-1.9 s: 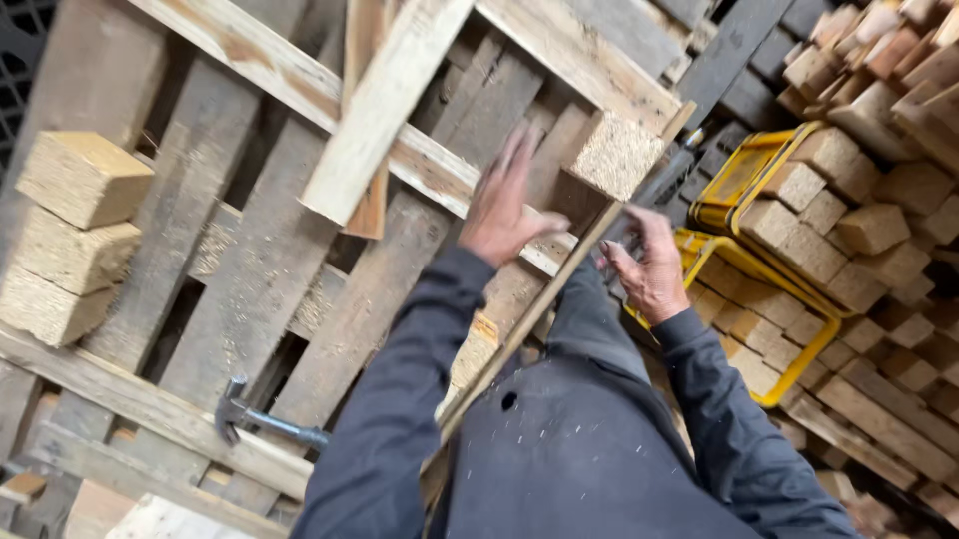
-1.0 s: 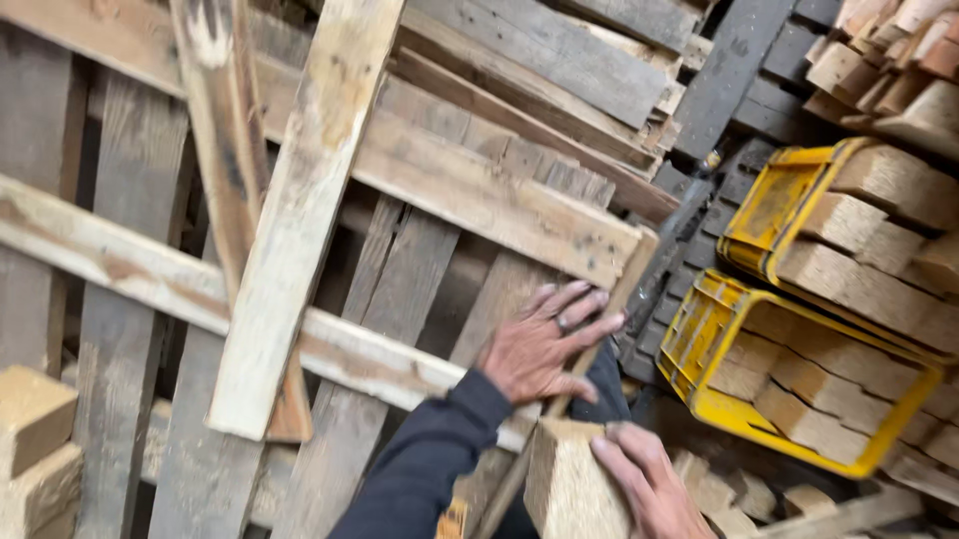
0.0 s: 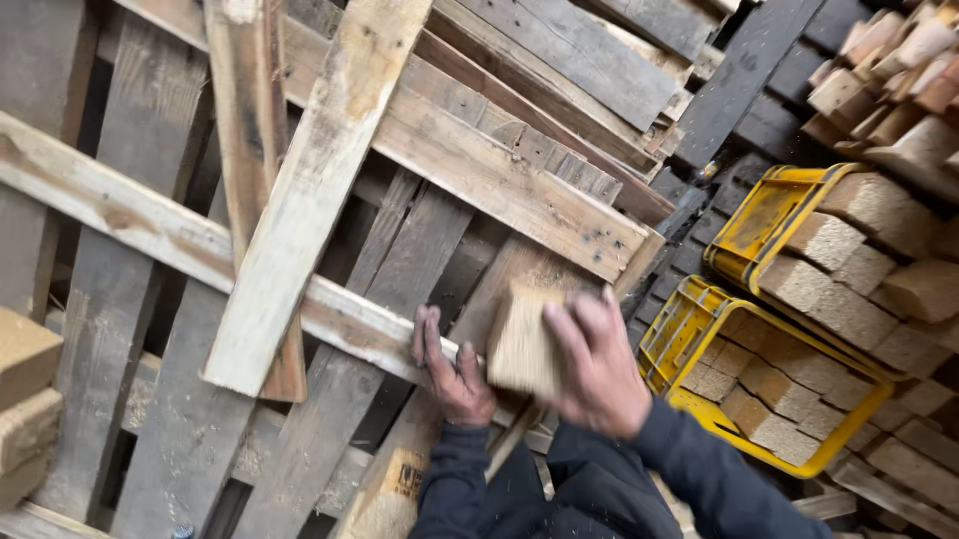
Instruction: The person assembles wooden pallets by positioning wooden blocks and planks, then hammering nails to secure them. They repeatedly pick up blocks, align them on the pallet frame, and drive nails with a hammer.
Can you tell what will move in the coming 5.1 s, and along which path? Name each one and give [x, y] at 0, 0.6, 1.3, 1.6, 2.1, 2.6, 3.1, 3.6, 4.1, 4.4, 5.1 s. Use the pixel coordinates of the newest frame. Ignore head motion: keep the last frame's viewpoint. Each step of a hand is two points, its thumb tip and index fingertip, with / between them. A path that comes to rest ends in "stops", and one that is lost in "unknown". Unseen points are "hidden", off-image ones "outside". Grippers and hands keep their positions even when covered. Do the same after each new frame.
chipboard block: [532, 338] [589, 253] [585, 257] [585, 265] [599, 272] stops
chipboard block with orange side: [394, 487] [394, 487] [507, 406] [505, 411] stops
pale chipboard block: outside outside outside outside outside [403, 535] [434, 503] [440, 511] [431, 515] [455, 494] [425, 507]
left hand: [465, 342]/[430, 315] [450, 507]/[379, 427] [545, 432]/[467, 385] [551, 443]/[464, 381] outside/[360, 484] [408, 523]/[400, 457] [408, 484]/[412, 442] [445, 515]/[408, 458] [472, 505]/[406, 468] [498, 490]/[432, 449] [438, 334]/[387, 296]
right hand: [536, 397]/[552, 309] [600, 289]/[623, 224] [587, 295]/[623, 232] [571, 311]/[613, 237] [528, 458]/[522, 440] [479, 489]/[457, 465] [497, 462]/[487, 427] [514, 463]/[508, 431] [511, 500]/[494, 476] [508, 469]/[507, 441] [499, 417]/[495, 401]

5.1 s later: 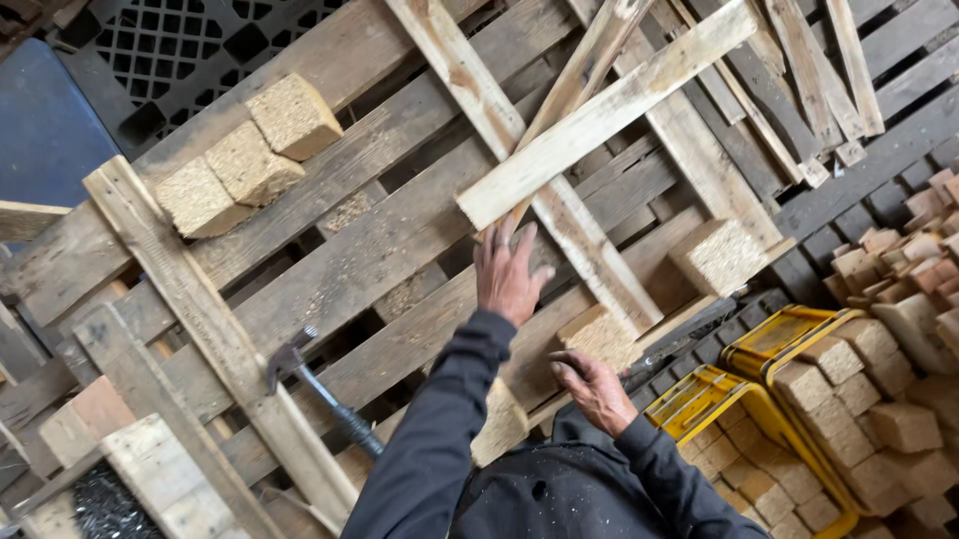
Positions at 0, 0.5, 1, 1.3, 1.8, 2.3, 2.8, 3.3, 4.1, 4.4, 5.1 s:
pale wooden plank: [607, 114] [596, 123] [637, 240] [631, 322] [613, 339] [604, 339] [604, 341] [597, 347] [602, 339] [620, 330] [620, 330]
left hand: [551, 271]/[531, 223] [553, 177]/[551, 137] [549, 319]/[530, 302] [548, 392]/[538, 364] [580, 383]/[554, 328] [685, 323]/[662, 268] [678, 324]/[662, 269] [678, 326]/[659, 276] [712, 301]/[682, 238] [583, 296]/[562, 275] outside
right hand: [558, 371]/[552, 363] [652, 275]/[639, 268] [767, 147]/[754, 135] [779, 234]/[769, 228] [710, 307]/[738, 266] [652, 327]/[716, 275] [656, 326]/[706, 278] [661, 320]/[708, 277] [722, 310]/[772, 261] [717, 227]/[742, 205] [238, 524]/[214, 528]

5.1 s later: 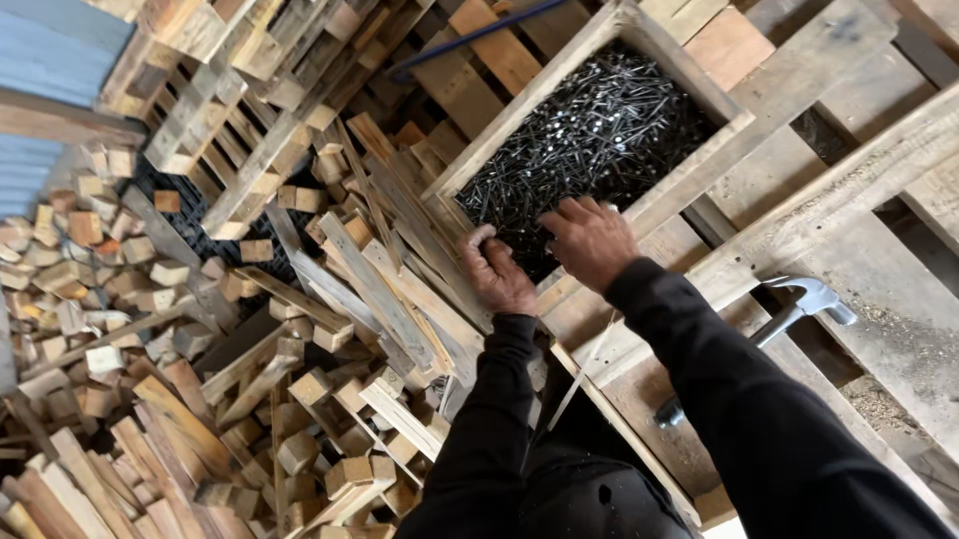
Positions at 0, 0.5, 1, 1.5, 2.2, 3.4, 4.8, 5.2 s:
claw hammer: [767, 332] [767, 332] [767, 332] [767, 332] [739, 344] outside outside outside
handful of steel nails: hidden hidden [552, 197] [543, 213] [544, 211] outside outside outside
left hand: [486, 237]/[487, 224] [501, 233]/[503, 224] [542, 180]/[546, 166] [520, 174]/[556, 194] [543, 202]/[555, 181] outside outside outside
right hand: [548, 245]/[542, 218] [532, 237]/[528, 227] [566, 198]/[568, 202] [634, 201]/[633, 174] [685, 354]/[733, 364] outside outside outside

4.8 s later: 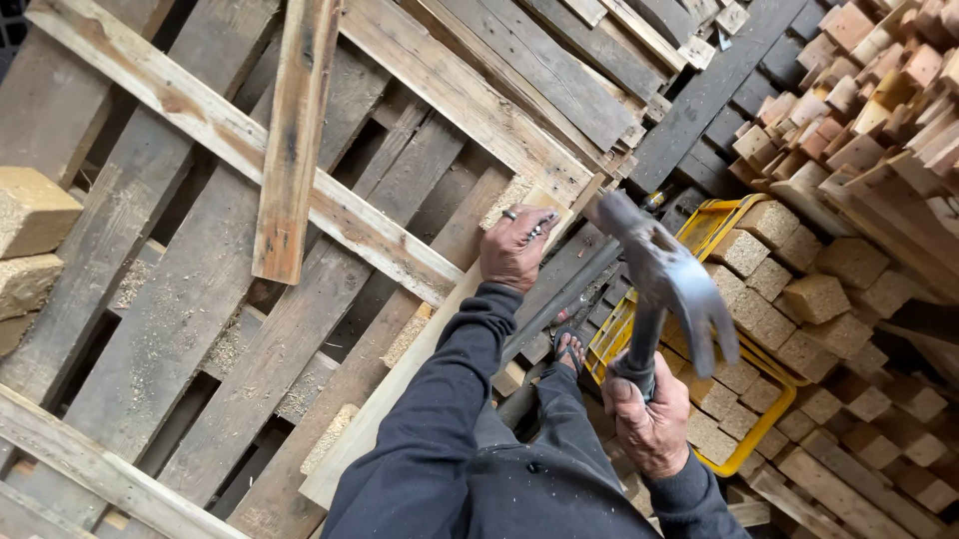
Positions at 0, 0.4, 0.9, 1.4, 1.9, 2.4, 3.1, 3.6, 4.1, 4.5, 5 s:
claw hammer: [652, 307] [760, 311] [718, 279] [775, 263] [735, 250] [633, 278] [612, 284] [635, 298] [796, 428] [889, 411] [844, 305]
handful of steel nails: [535, 229] [529, 217] [491, 211] [495, 208] [497, 203] [496, 213] [495, 235] [519, 232] [461, 215] [469, 205] [467, 204]
left hand: [551, 222]/[550, 210] [547, 209]/[544, 195] [499, 193]/[495, 198] [499, 192]/[502, 193] [505, 192]/[500, 180] [511, 196]/[509, 203] [517, 218]/[509, 213] [532, 225]/[528, 215] [470, 200]/[477, 204] [473, 183]/[472, 192] [473, 192]/[468, 192]
right hand: [618, 378]/[616, 369] [694, 406]/[669, 367] [672, 315]/[660, 320] [698, 341]/[681, 355] [686, 340]/[671, 354] [609, 350]/[610, 359] [595, 344]/[600, 344] [601, 352]/[605, 349] [617, 357]/[617, 325] [800, 421]/[797, 321] outside/[860, 342]

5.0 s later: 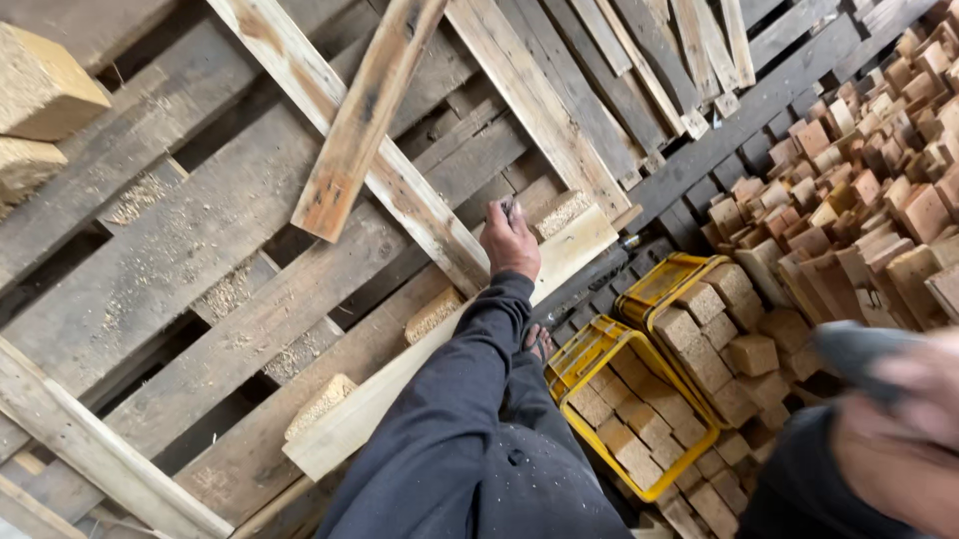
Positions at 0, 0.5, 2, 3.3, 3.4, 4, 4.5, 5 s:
claw hammer: [869, 356] [934, 330] [556, 392] [488, 424] [479, 433] [505, 437] [492, 426] [505, 424]
handful of steel nails: [506, 208] [503, 207] hidden hidden hidden [370, 323] hidden hidden
left hand: [516, 199]/[510, 198] [508, 199]/[503, 208] [523, 303]/[478, 275] [411, 325]/[403, 311] [413, 321]/[403, 313] [404, 322]/[384, 316] [455, 364]/[417, 311] [448, 361]/[414, 319]
right hand: outside/[871, 388] outside/[910, 379] [559, 436]/[561, 439] [504, 484]/[517, 475] [499, 489]/[511, 478] [511, 493]/[521, 485] [490, 482]/[499, 481] [503, 481]/[511, 486]

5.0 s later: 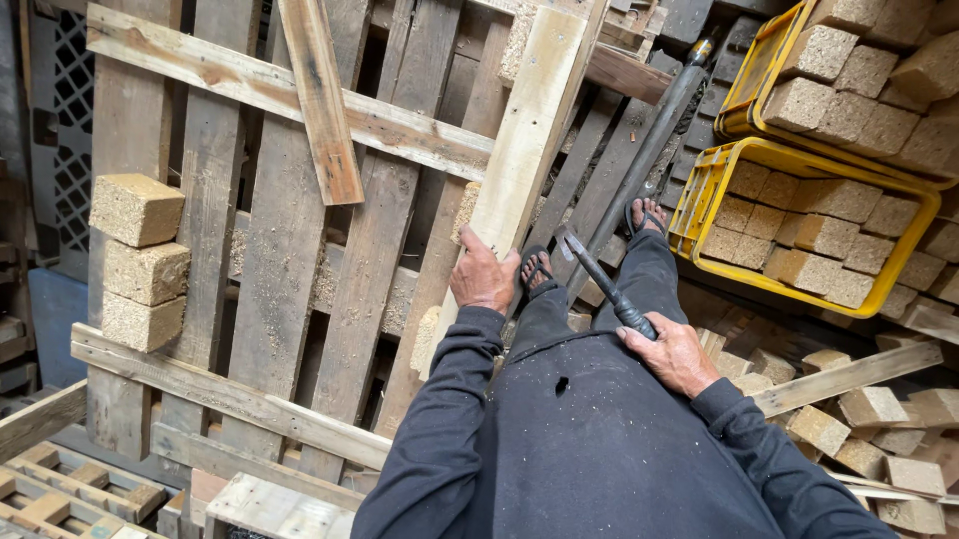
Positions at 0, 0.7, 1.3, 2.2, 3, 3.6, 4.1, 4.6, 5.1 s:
claw hammer: [602, 281] [567, 241] [574, 244] [571, 208] [588, 208] [760, 253] [836, 302] [867, 240] [804, 246]
handful of steel nails: hidden [478, 248] [472, 255] [478, 261] [499, 211] [468, 200] [459, 200] stops
left hand: [514, 249]/[461, 228] [465, 232]/[477, 226] [475, 244]/[475, 241] [458, 236]/[464, 228] [510, 194]/[504, 186] [471, 191]/[469, 184] [459, 187]/[457, 182] stops
right hand: [622, 332]/[639, 336] [588, 288]/[604, 303] [586, 294]/[600, 308] [604, 251]/[615, 260] [613, 274]/[617, 283] [624, 332]/[617, 310] [731, 346]/[668, 288] [745, 295]/[695, 221] [693, 304]/[666, 253]

